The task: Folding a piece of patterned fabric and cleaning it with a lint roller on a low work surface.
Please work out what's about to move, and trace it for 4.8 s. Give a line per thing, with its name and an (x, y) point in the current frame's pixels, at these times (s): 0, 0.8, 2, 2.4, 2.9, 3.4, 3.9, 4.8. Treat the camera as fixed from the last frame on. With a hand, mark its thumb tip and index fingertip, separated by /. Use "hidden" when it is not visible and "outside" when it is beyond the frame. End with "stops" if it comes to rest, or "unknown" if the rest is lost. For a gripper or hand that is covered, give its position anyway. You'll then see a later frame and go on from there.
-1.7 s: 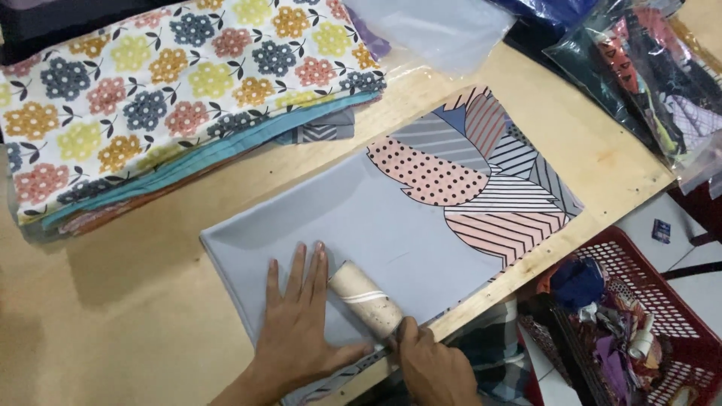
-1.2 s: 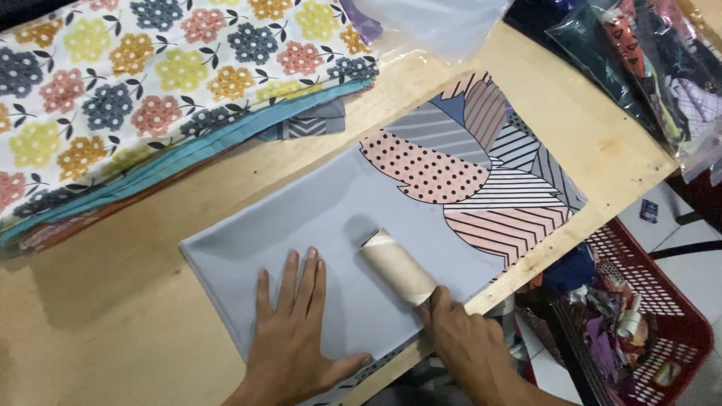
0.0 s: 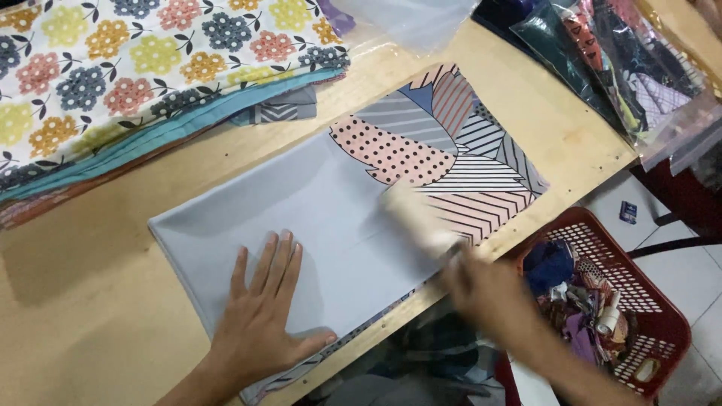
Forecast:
lint roller: (426, 226) (461, 189) (392, 271) (491, 187) (540, 177) (361, 304) (417, 231) (455, 223)
left hand: (336, 335)/(296, 249) (341, 342)/(307, 249) (339, 336)/(308, 249) (340, 335)/(310, 250) (340, 340)/(308, 253) (341, 339)/(301, 249) stops
right hand: (451, 268)/(467, 246) (473, 230)/(493, 242) (413, 309)/(433, 298) (499, 228)/(519, 241) (539, 215)/(557, 226) (385, 329)/(408, 311) (437, 272)/(455, 278) (477, 261)/(491, 262)

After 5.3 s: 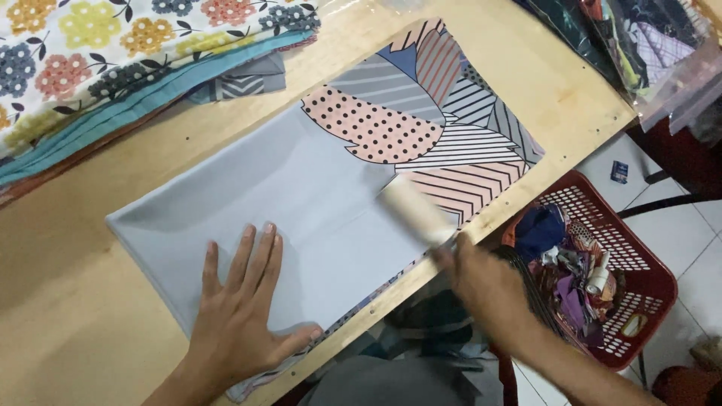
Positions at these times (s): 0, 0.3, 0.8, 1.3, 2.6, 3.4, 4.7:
lint roller: (424, 215) (525, 139) (541, 68) (522, 78) (522, 78) (366, 147) (297, 148)
left hand: (320, 331)/(274, 240) (319, 330)/(273, 240) (316, 329)/(270, 238) (317, 328)/(271, 236) (313, 325)/(271, 234) (231, 233)/(164, 199) (249, 251)/(200, 189)
right hand: (442, 253)/(464, 253) (531, 173)/(544, 190) (547, 104)/(563, 115) (442, 223)/(441, 209) (570, 131)/(587, 97) (403, 182)/(408, 157) (341, 181)/(364, 180)

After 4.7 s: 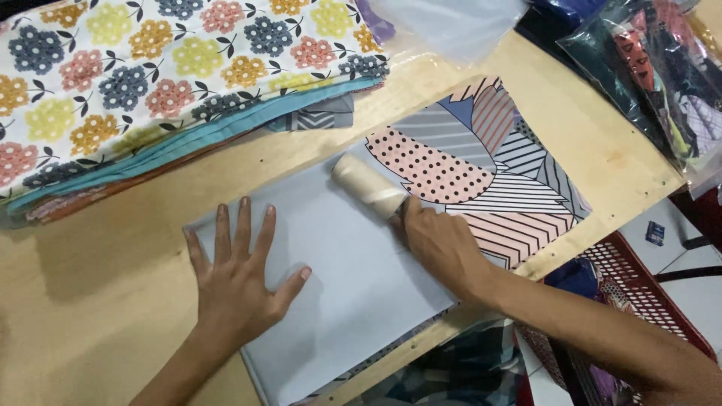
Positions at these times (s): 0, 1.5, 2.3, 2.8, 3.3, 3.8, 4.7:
lint roller: (376, 191) (439, 160) (288, 255) (379, 176) (467, 124) (511, 102) (311, 283)
left hand: (305, 275)/(270, 211) (300, 276)/(241, 221) (281, 273)/(227, 220) (286, 272)/(229, 218) (287, 271)/(233, 216) (285, 273)/(230, 219) (282, 288)/(215, 228)
right hand: (395, 218)/(417, 220) (443, 189)/(454, 190) (329, 268)/(335, 272) (396, 205)/(402, 209) (470, 155)/(484, 162) (510, 127)/(523, 139) (345, 278)/(356, 265)

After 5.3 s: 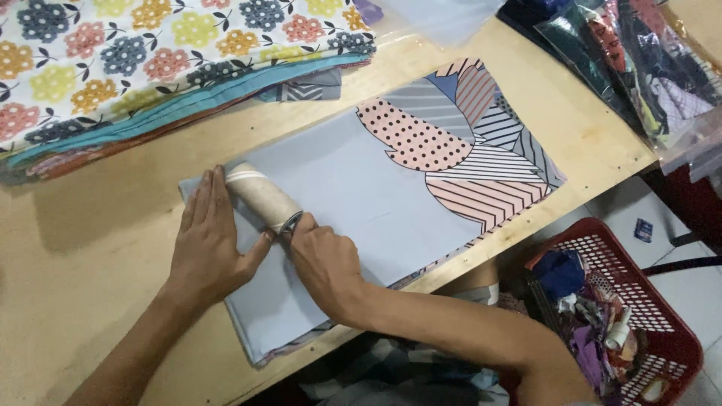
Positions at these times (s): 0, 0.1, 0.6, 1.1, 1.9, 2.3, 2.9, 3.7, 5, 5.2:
lint roller: (269, 202) (279, 194) (363, 136) (473, 80) (396, 137) (305, 220) (407, 150) (497, 116) (476, 156) (508, 147)
left hand: (270, 237)/(224, 175) (273, 235)/(231, 178) (275, 232)/(235, 177) (271, 233)/(232, 174) (281, 239)/(233, 178) (287, 250)/(252, 187) (293, 254)/(264, 190) (300, 252)/(272, 197) (327, 285)/(307, 213) (326, 286)/(306, 213)
right hand: (302, 238)/(317, 244) (315, 228)/(327, 235) (383, 170)/(394, 176) (478, 108)/(498, 121) (413, 175)/(427, 181) (335, 256)/(349, 259) (418, 180)/(435, 193) (495, 164)/(513, 175) (481, 188)/(501, 206) (511, 180)/(530, 196)

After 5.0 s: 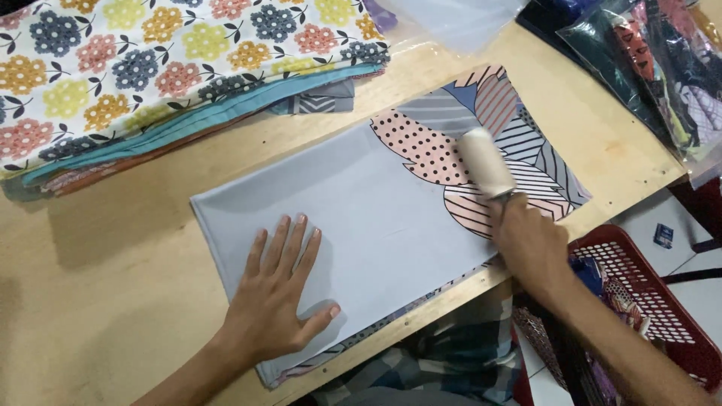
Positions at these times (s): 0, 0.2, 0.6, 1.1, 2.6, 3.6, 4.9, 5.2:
lint roller: (489, 169) (522, 159) (556, 150) (383, 276) (602, 173) (428, 258) (361, 325) (386, 304)
left hand: (336, 307)/(314, 233) (334, 307)/(314, 233) (333, 310)/(313, 239) (336, 321)/(315, 239) (341, 320)/(317, 235) (343, 318)/(317, 230) (341, 345)/(313, 234) (345, 338)/(314, 233)
right hand: (494, 203)/(515, 221) (525, 193)/(546, 210) (553, 182)/(573, 201) (406, 315)/(431, 311) (600, 207)/(615, 227) (437, 298)/(467, 306) (388, 359)/(409, 352) (407, 339)/(428, 335)

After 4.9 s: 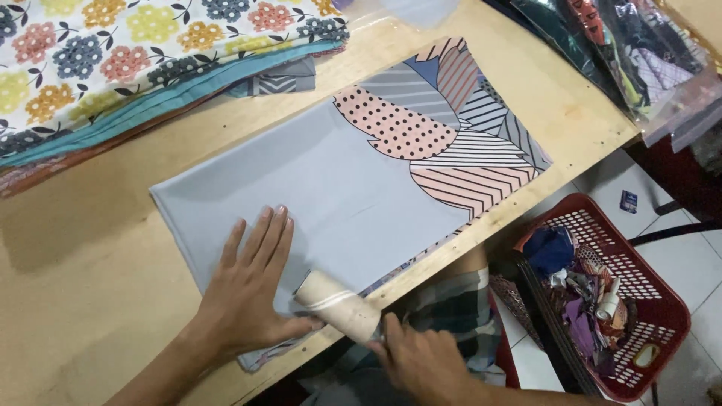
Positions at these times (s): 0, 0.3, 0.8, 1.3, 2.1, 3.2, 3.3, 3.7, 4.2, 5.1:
lint roller: (345, 311) (369, 289) (503, 184) (568, 171) (278, 329) (415, 224) (435, 214) (532, 181) (499, 186) (406, 189)
left hand: (325, 331)/(288, 222) (329, 324)/(289, 221) (331, 323)/(294, 222) (329, 331)/(291, 225) (258, 350)/(185, 267) (280, 350)/(284, 278) (282, 350)/(285, 277) (284, 349)/(289, 279) (289, 341)/(290, 271) (343, 307)/(359, 249)
right hand: (374, 341)/(395, 333) (392, 320)/(413, 315) (508, 216)/(529, 230) (564, 204)/(575, 225) (311, 368)/(328, 360) (424, 262)/(446, 268) (444, 250)/(467, 256) (533, 216)/(544, 239) (509, 231)/(521, 246) (420, 221)/(440, 241)

